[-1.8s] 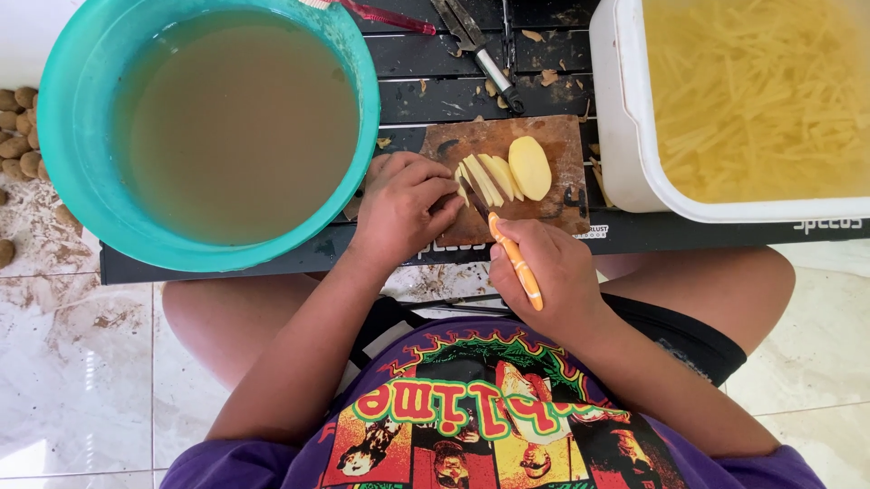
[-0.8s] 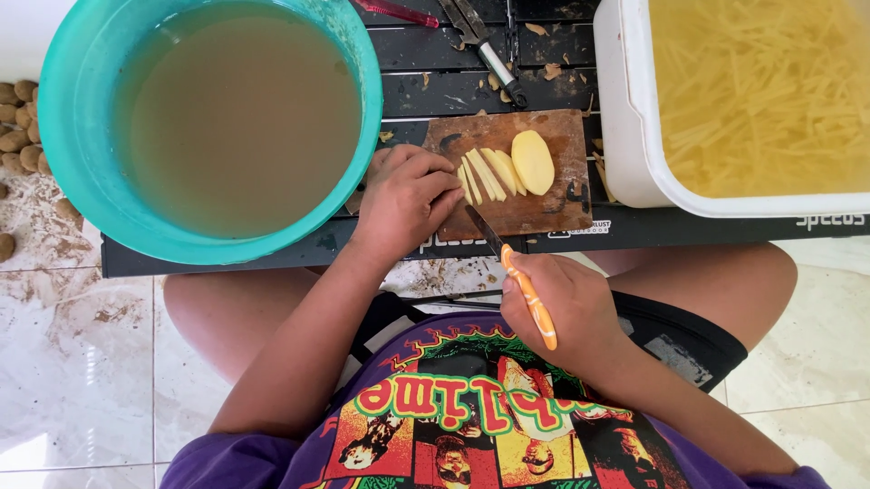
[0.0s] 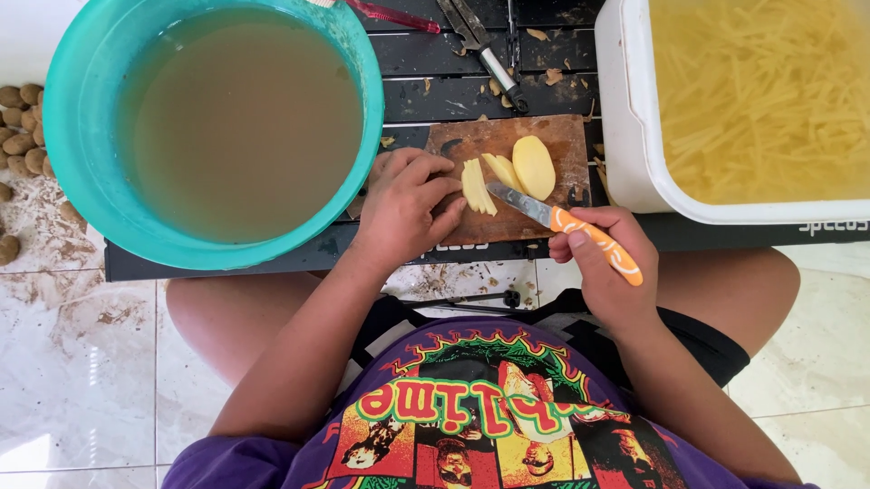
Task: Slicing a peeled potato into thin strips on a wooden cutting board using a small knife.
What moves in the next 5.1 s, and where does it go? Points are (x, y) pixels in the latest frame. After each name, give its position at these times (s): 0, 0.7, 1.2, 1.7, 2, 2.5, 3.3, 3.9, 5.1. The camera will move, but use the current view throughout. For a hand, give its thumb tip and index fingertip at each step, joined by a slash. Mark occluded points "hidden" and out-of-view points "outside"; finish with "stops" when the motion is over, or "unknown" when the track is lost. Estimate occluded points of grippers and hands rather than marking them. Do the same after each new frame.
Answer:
small knife with orange handle: (560, 223) (557, 227) (550, 209) (547, 216) (623, 231) (837, 40) outside (567, 232) (535, 247)
bunch of potato strips: (477, 187) (474, 189) (475, 189) (476, 198) (536, 196) outside hidden hidden hidden
long potato slice: (499, 171) (499, 171) (499, 171) (499, 171) (499, 171) (499, 171) (499, 171) (499, 171) (468, 190)
left hand: (462, 196)/(460, 187) (462, 201)/(459, 184) (463, 203)/(460, 184) (445, 197)/(446, 172) (437, 193)/(444, 168) (438, 198)/(447, 176) (443, 200)/(450, 178) (450, 196)/(454, 179) (466, 207)/(466, 190)
right hand: (577, 231)/(573, 217) (596, 239)/(579, 220) (587, 220)/(580, 199) (593, 226)/(578, 206) (700, 262)/(670, 233) outside outside (570, 268)/(587, 250) (537, 268)/(541, 247)

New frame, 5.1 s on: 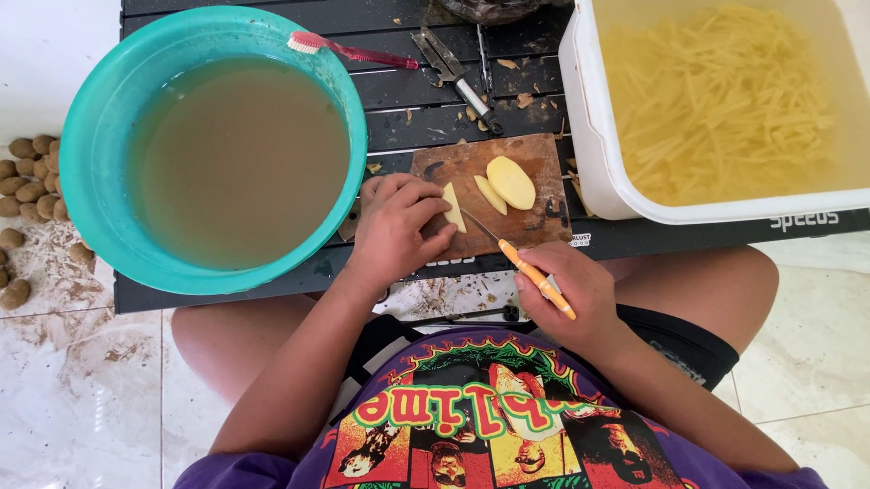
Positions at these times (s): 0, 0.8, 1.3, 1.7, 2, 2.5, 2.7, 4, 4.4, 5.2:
small knife with orange handle: (514, 255) (477, 222) (480, 232) (488, 253) (502, 273) (519, 263) (533, 254) (485, 244) (498, 262) (508, 264)
right hand: (517, 276)/(519, 255) (472, 241)/(474, 220) (473, 252)/(475, 237) (485, 279)/(486, 262) (501, 300)/(502, 282) (525, 278)/(524, 260) (541, 269)/(539, 252) (484, 262)/(483, 245) (496, 288)/(498, 271) (510, 285)/(512, 265)

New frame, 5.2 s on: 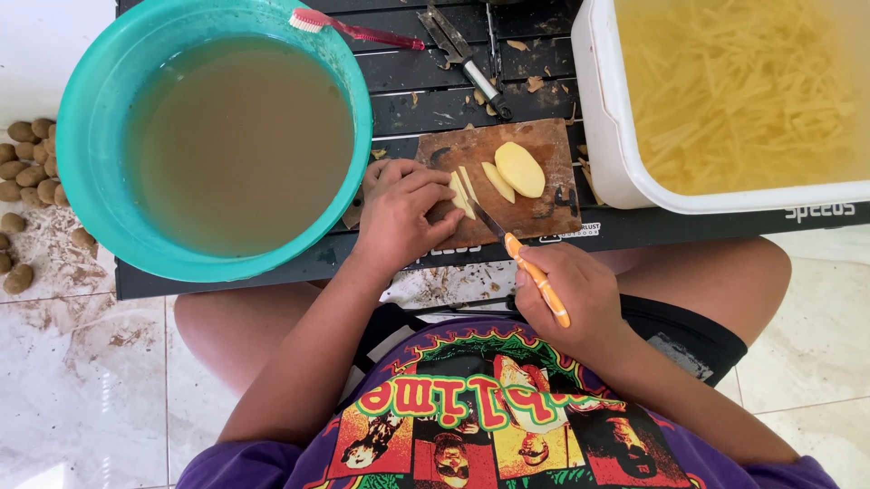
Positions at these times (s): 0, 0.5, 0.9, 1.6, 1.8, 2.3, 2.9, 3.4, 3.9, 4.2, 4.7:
small knife with orange handle: (517, 253) (500, 232) (486, 218) (495, 249) (506, 265) (511, 246) (510, 248) (485, 226) (491, 243) (505, 268) (548, 216)
right hand: (518, 274)/(521, 254) (498, 257)/(500, 234) (480, 238)/(483, 216) (491, 271)/(494, 257) (505, 287)/(505, 275) (512, 265)/(514, 247) (509, 269)/(512, 249) (479, 251)/(485, 228) (484, 268)/(489, 251) (500, 292)/(505, 276) (568, 227)/(565, 213)

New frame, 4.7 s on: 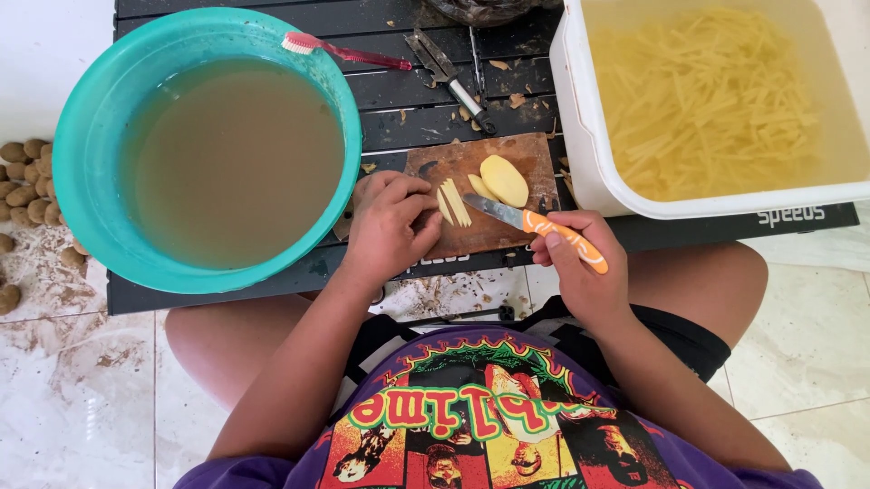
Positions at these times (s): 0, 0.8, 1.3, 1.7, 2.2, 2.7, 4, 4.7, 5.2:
small knife with orange handle: (533, 224) (528, 215) (526, 217) (527, 217) (536, 235) (769, 135) (754, 126) (741, 126) (735, 130)
long potato slice: (453, 202) (452, 205) (456, 205) (460, 205) (457, 222) (668, 76) hidden hidden hidden
narrow potato slice: (483, 189) (483, 189) (483, 189) (483, 189) (483, 189) (483, 189) (483, 189) (486, 186) (468, 199)
left hand: (439, 211)/(437, 206) (439, 215)/(440, 200) (439, 216)/(442, 202) (446, 221)/(449, 206) (424, 208)/(439, 195) (433, 203)/(440, 190) (413, 241)/(439, 240) (496, 208)/(485, 143) (477, 216)/(466, 190)
right hand: (552, 234)/(549, 221) (556, 218)/(554, 202) (559, 219)/(550, 207) (558, 219)/(550, 207) (582, 241)/(567, 224) (846, 155)/(822, 148) (770, 142)/(787, 132) (746, 147)/(759, 137) (738, 149)/(753, 141)

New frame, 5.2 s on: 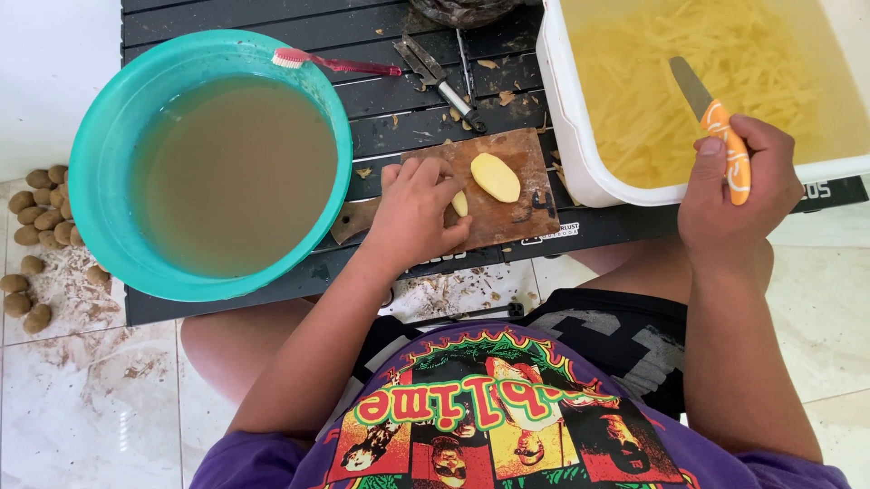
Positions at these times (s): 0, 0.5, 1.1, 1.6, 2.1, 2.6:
small knife with orange handle: (714, 118) (707, 122) (705, 125) (738, 131) (486, 237) (465, 232)
narrow potato slice: (458, 201) (451, 207) (442, 215) (446, 207) stops
left hand: (468, 217)/(456, 193) (419, 220)/(435, 179) (450, 235)/(456, 168) (445, 219)/(443, 200) (446, 214)/(442, 207) (442, 213)/(438, 209)
right hand: (717, 137)/(733, 128) (710, 146)/(724, 134) (706, 147)/(720, 135) (730, 168)/(762, 153) (479, 258)/(479, 232) (457, 247)/(456, 224)

